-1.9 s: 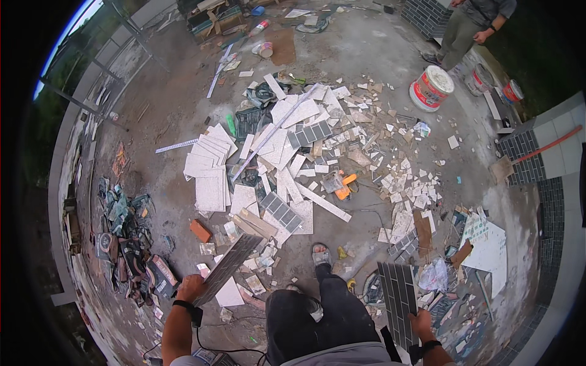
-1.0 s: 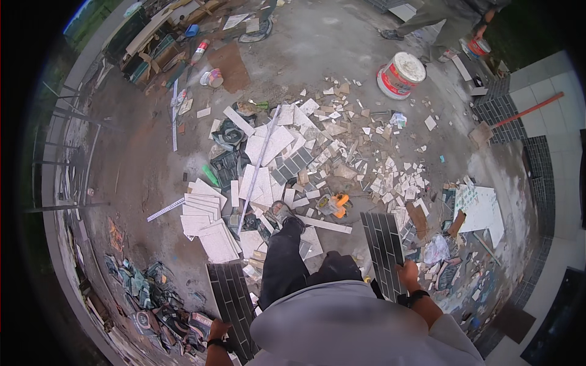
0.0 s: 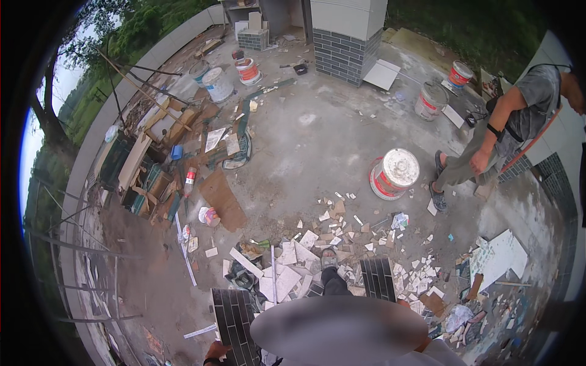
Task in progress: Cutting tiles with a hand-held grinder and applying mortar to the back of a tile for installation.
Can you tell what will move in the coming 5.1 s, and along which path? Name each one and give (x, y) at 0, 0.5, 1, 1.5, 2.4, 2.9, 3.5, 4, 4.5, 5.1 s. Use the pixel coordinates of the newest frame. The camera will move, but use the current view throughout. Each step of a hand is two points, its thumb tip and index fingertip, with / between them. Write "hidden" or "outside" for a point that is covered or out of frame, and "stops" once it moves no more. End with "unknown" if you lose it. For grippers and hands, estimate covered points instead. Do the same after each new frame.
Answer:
dark brick-pattern tile with beige back: (235, 326) (240, 264) (243, 174) (234, 130) (241, 75) (247, 50) (250, 32) (239, 27) (236, 33) (245, 43)
dark brick-pattern tile with beige back: (378, 282) (379, 214) (375, 204) (345, 136) (311, 74) (309, 61) (308, 45) (295, 39) (296, 28) (291, 28)
left hand: (231, 347)/(222, 349) (235, 292)/(228, 295) (233, 188)/(227, 192) (226, 141)/(220, 147) (232, 79)/(228, 83) (242, 52)/(238, 55) (244, 34)/(241, 38) (234, 28)/(230, 30) (234, 35)/(231, 37) (246, 46)/(245, 48)
right hand: (388, 307)/(395, 306) (392, 243)/(398, 240) (374, 201)/(381, 205) (346, 131)/(352, 130) (305, 57)/(310, 58) (305, 46)/(309, 47) (301, 30)/(304, 30) (292, 24)/(296, 25) (288, 15)/(291, 15) (281, 16)/(284, 16)

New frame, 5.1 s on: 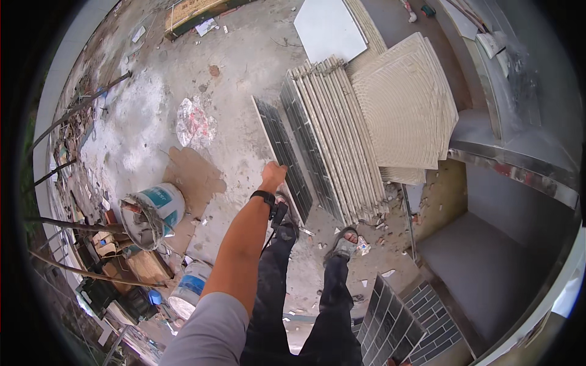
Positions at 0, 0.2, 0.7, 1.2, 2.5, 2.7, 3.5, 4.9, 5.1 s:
dark brick-pattern tile with beige back: (284, 157) (288, 155) (307, 145) (298, 175) stops
dark brick-pattern tile with beige back: (388, 329) (391, 326) (393, 319) (379, 281) (181, 313) (186, 302) (190, 297) stops
mortar trowel with red handle: (137, 211) (137, 211) (137, 211) (137, 211) (137, 211) (137, 211) (148, 202) (154, 219) (142, 223)
left hand: (285, 166)/(279, 171) (292, 164)/(286, 169) (322, 163)/(314, 173) (243, 265)/(252, 269) (201, 328)/(198, 318) (207, 314)/(207, 304) (233, 297)/(239, 290) (224, 301)/(227, 296) (216, 301)/(219, 296)
right hand: (390, 360)/(395, 357) (389, 361)/(394, 364) (392, 357)/(398, 361) (405, 329)/(430, 328) (164, 314)/(167, 318) (168, 301)/(172, 306) (147, 197)/(144, 185) (155, 214)/(154, 214) (146, 220)/(143, 217)

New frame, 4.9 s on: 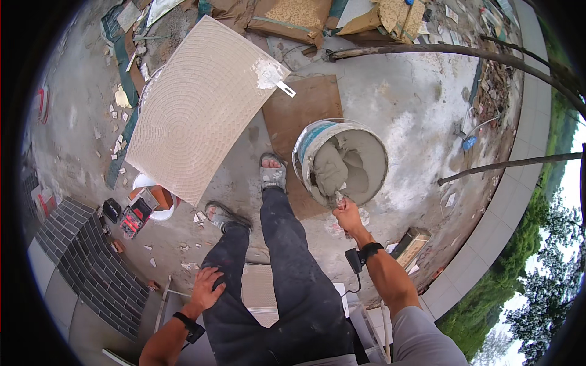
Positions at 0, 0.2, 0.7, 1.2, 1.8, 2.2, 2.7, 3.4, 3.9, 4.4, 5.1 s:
mortar trowel with red handle: (336, 192) (348, 194) (265, 186) (336, 171) (350, 191) (338, 198) (348, 195) (195, 135) (216, 120) (220, 168) (217, 163)
left hand: (224, 287)/(222, 276) (227, 283)/(224, 270) (214, 237)/(212, 229) (202, 194)/(206, 191) (269, 297)/(264, 280) (268, 293)/(264, 277) (226, 233)/(226, 228) (189, 191)/(202, 184) unknown
right hand: (336, 210)/(338, 208) (344, 222)/(348, 221) (271, 238)/(280, 224) (335, 220)/(345, 208) (357, 211)/(362, 210) (339, 225)/(344, 226) (340, 248)/(348, 243) (217, 142)/(230, 154) (244, 143)/(258, 132) (236, 189)/(248, 178) (241, 181)/(251, 169)

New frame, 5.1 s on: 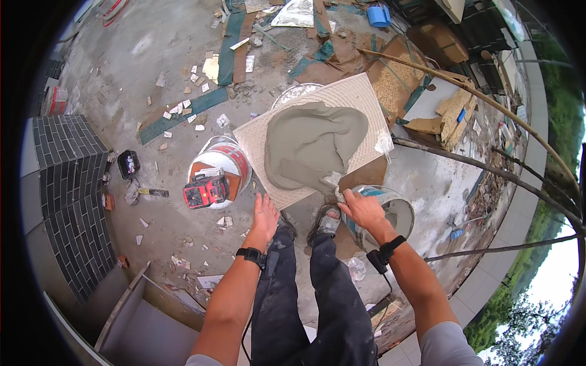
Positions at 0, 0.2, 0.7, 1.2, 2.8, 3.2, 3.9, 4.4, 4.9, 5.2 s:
mortar trowel with red handle: (326, 182) (366, 133) (389, 159) (381, 190) (322, 220) (314, 189) (301, 194) (328, 172) (343, 151) (372, 146)
right hand: (341, 205)/(351, 199) (371, 159)/(383, 157) (394, 181)/(402, 182) (380, 212)/(383, 215) (339, 236)/(343, 231) (342, 209)/(343, 202) (328, 205)/(331, 194) (355, 178)/(359, 165) (356, 170)/(367, 166) (376, 167)/(381, 175)

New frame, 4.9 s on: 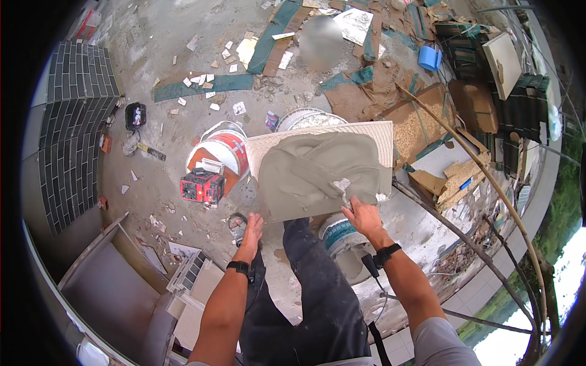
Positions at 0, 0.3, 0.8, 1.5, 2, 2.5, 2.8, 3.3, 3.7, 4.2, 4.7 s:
mortar trowel with red handle: (338, 188) (367, 191) (372, 197) (383, 154) (364, 160) (344, 165) (258, 148) (320, 194) (286, 199) (317, 203) (272, 183)
left hand: (251, 212)/(259, 214) (249, 211)/(256, 216) (247, 212)/(249, 216) (241, 215)/(245, 219) (246, 214)/(251, 218) (254, 213)/(259, 215) (255, 212)/(263, 212) (241, 239)/(248, 237) (233, 245)/(240, 244) (235, 247)/(243, 246) (234, 250)/(242, 248)
right hand: (343, 210)/(354, 208) (362, 212)/(365, 219) (383, 214)/(384, 220) (406, 160)/(412, 164) (378, 168)/(376, 184) (358, 174)/(357, 189) (268, 154)/(275, 170) (326, 202)/(320, 217) (299, 207)/(300, 221) (324, 226)/(341, 227) (280, 197)/(298, 197)

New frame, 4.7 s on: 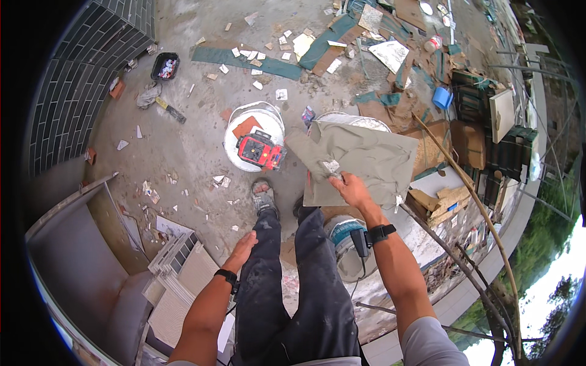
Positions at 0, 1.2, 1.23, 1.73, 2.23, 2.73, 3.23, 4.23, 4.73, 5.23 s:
mortar trowel with red handle: (324, 166) (368, 171) (379, 173) (338, 200) (406, 180) (405, 180) (407, 196) (355, 220) (397, 205) (329, 230)
left hand: (254, 231)/(255, 232) (256, 234)/(257, 235) (256, 233)/(257, 233) (252, 233)/(252, 235) (270, 227)/(266, 229) (296, 215)/(289, 219) (312, 218)/(301, 220) (309, 236)/(303, 235) (236, 250)/(235, 249) (277, 250)/(274, 249)
right hand: (333, 179)/(343, 184) (366, 188)/(375, 193) (374, 188)/(382, 193) (341, 217)/(344, 223) (402, 191)/(403, 198) (404, 195)/(409, 199) (411, 209)/(406, 214) (358, 235)/(360, 234) (397, 218)/(400, 220) (340, 238)/(332, 246)

